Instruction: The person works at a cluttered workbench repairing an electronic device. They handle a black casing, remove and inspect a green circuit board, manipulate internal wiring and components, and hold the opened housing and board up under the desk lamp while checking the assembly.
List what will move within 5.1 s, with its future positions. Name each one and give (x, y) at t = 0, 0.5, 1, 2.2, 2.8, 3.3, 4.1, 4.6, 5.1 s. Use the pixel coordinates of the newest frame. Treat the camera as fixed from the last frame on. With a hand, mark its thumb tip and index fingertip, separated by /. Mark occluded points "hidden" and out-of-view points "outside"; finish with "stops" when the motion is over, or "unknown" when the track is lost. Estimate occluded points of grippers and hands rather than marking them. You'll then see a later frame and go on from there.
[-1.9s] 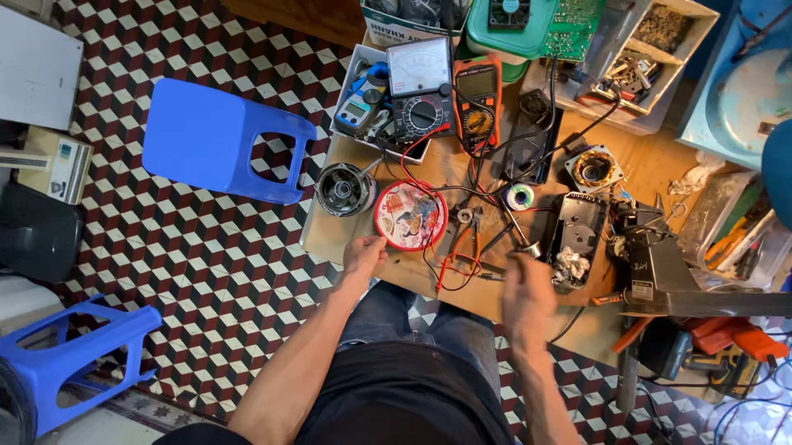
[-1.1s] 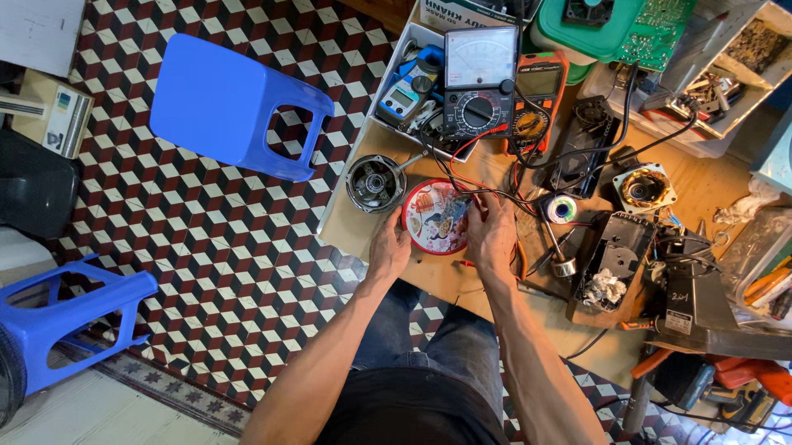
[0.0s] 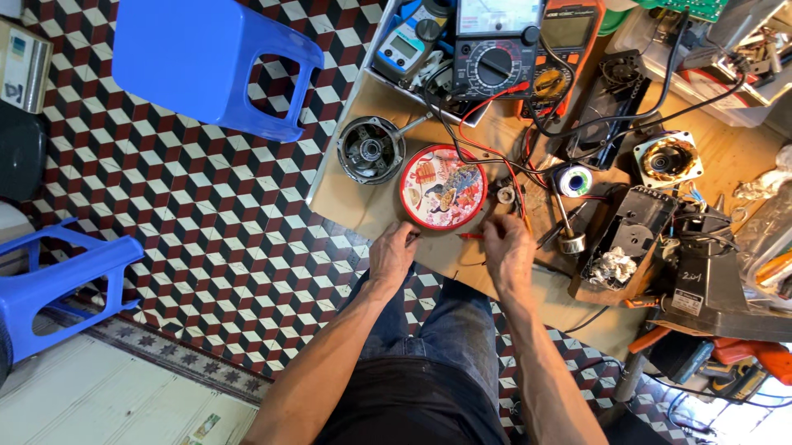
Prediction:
left hand: (420, 239)/(415, 230) (455, 241)/(451, 234) (447, 228)/(442, 209) (477, 232)/(479, 224) (660, 306)/(666, 305) (668, 310)/(670, 314) (728, 315)/(717, 306) outside outside
right hand: (488, 222)/(489, 218) (488, 224)/(480, 221) (522, 182)/(507, 171) (535, 244)/(526, 248) (667, 323)/(653, 324) (680, 334)/(656, 331) outside outside outside

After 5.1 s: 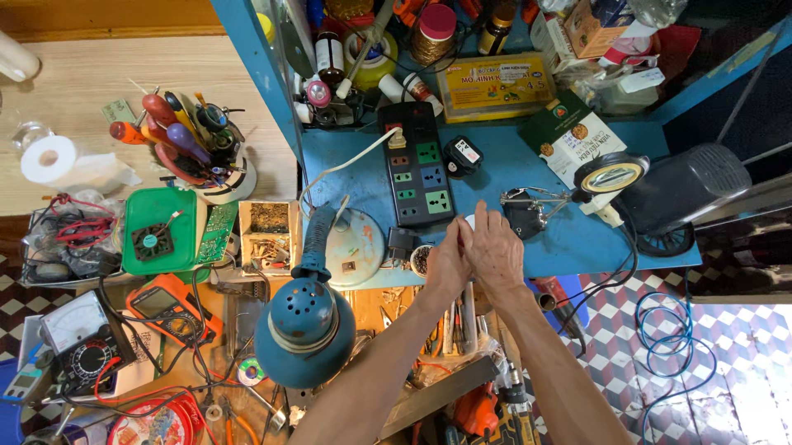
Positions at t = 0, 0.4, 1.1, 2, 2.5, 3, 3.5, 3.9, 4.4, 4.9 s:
round tin lid with printed top: (152, 424) (152, 424) (152, 424) (152, 424) (152, 424) (152, 424) (147, 430) outside (168, 441) outside
round red tin base: (194, 414) (194, 414) (194, 414) (194, 414) (194, 414) (194, 414) (189, 403) outside outside outside
left hand: (477, 248)/(463, 221) (481, 250)/(467, 226) (451, 224)/(463, 223) (476, 217)/(466, 211) (462, 223)/(452, 217) outside (105, 434)/(100, 428) outside/(131, 442) outside (131, 444)/(156, 431)
right hand: (462, 221)/(483, 203) (504, 203)/(505, 199) (533, 213)/(508, 207) (509, 209)/(505, 204) (506, 273)/(499, 260) outside (168, 424)/(184, 407) (141, 434)/(150, 414) outside/(112, 432) outside

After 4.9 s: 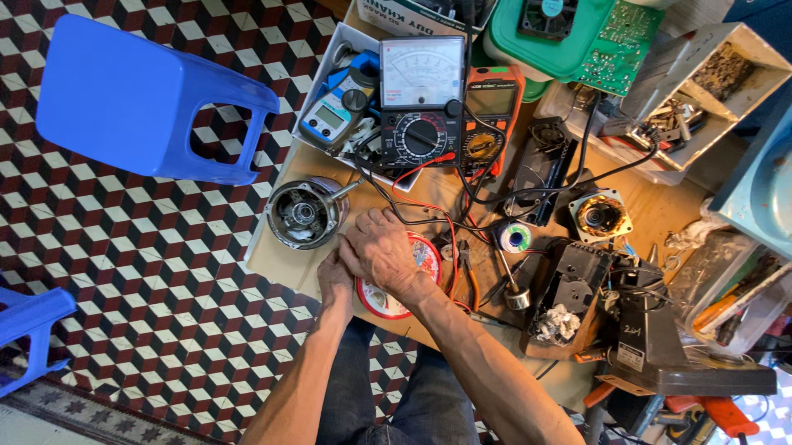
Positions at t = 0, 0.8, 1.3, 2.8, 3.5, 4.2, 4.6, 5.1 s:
round tin lid with printed top: (398, 276) (391, 284) (404, 323) (393, 269) stops
round red tin base: (396, 310) (397, 253) (422, 254) stops
black plastic casing half: (568, 295) (568, 295) (568, 295) (568, 295) (568, 295) (568, 295) (562, 296) (546, 315)
crumpled white tissue: (558, 324) (558, 324) (558, 324) (627, 380) (541, 350) (518, 262) (512, 271) (512, 271)
small flat black piece: (572, 293) (572, 293) (572, 293) (569, 298) (373, 272) (372, 265) stops
left hand: (340, 237)/(355, 234) (345, 217)/(346, 223) (358, 309)/(368, 296) (556, 313)/(570, 280) (381, 290)/(362, 256) (424, 339)/(424, 298) (466, 347)/(470, 311) (530, 312)/(530, 307)
right hand: (343, 245)/(354, 241) (380, 311)/(408, 323) (384, 357)/(409, 381) (621, 384)/(622, 380) (542, 351)/(539, 337) (509, 288)/(534, 268) (525, 321)/(576, 324) (535, 373)/(602, 342)

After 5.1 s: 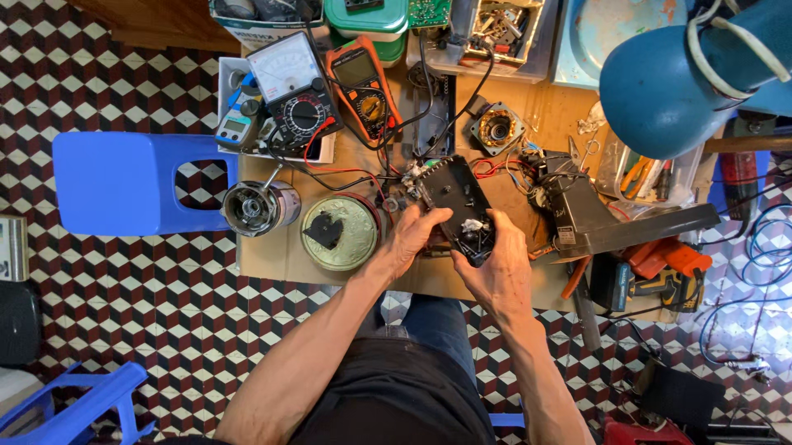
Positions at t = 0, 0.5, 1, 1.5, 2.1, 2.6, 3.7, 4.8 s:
black plastic casing half: (459, 210) (398, 232) (345, 240) (323, 245) (326, 242) (334, 231) (299, 263) (324, 241)
crumpled white tissue: (411, 183) (411, 183) (417, 177) (426, 181) (407, 196) (551, 117) (542, 102) (542, 102)
left hand: (445, 212)/(453, 212) (388, 238)/(393, 233) (332, 248)/(341, 242) (312, 255)/(321, 252) (313, 254)/(320, 245) (320, 246)/(326, 235) (269, 281)/(250, 248) (277, 237)/(295, 243)
right hand: (457, 255)/(495, 208) (414, 243)/(419, 237) (432, 176)/(437, 169) (431, 187)/(439, 179) (420, 203)/(422, 192) (543, 129)/(553, 112) (357, 253)/(349, 253) (368, 209)/(367, 244)

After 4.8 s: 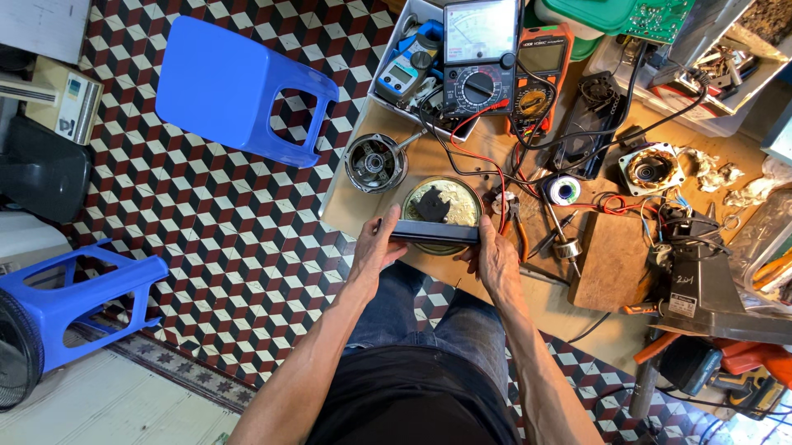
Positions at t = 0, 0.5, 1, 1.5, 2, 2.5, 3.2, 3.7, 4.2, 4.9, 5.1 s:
black plastic casing half: (431, 232) (433, 238) (430, 251) (429, 254) (425, 255) (509, 227) (455, 285) (432, 257) (440, 243) (498, 214) (539, 229)
green circuit board: (660, 20) (660, 20) (660, 20) (660, 20) (660, 20) (660, 20) (660, 20) (660, 20) outside (770, 214) (747, 285)
left hand: (392, 214)/(390, 220) (393, 218)/(397, 229) (408, 273)/(389, 226) (411, 299)/(390, 221) (414, 299)/(397, 227) (486, 231)/(494, 218) (429, 255)/(452, 249) (403, 246)/(424, 230) (412, 234)/(435, 224) (502, 195)/(518, 192) (542, 220)/(552, 201)
right hand: (490, 217)/(466, 248) (489, 225)/(469, 252) (494, 257)/(480, 239) (485, 263)/(477, 238) (484, 262)/(476, 239) (531, 293)/(525, 266) (630, 137)/(630, 124) outside/(681, 7) (674, 1)/(676, 5) outside (765, 345)/(768, 334)

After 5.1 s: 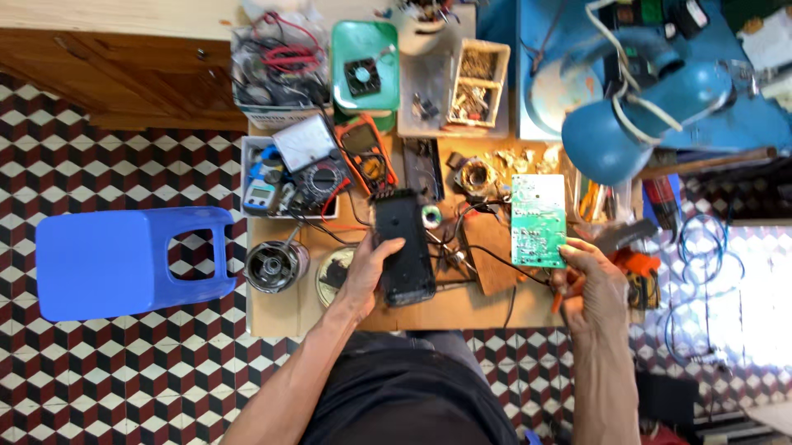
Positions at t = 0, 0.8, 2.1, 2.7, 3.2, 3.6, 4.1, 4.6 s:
black plastic casing half: (403, 247) (457, 235) (446, 250) (443, 250) (441, 249) (440, 251) (442, 250) (455, 242)
green circuit board: (538, 220) (494, 240) (467, 243) (498, 230) (491, 229) (496, 230) (493, 236) (503, 235)
left hand: (400, 241)/(403, 225) (470, 234)/(459, 223) (451, 245)/(459, 245) (402, 234)/(451, 224) (403, 230)/(447, 223) (401, 232)/(446, 223) (406, 234)/(443, 224) (427, 225)/(456, 221)
right hand: (567, 250)/(567, 243) (481, 267)/(482, 256) (470, 259)/(477, 233) (504, 236)/(494, 222) (502, 240)/(494, 223) (506, 236)/(495, 222) (496, 246)/(491, 224) (522, 231)/(498, 227)

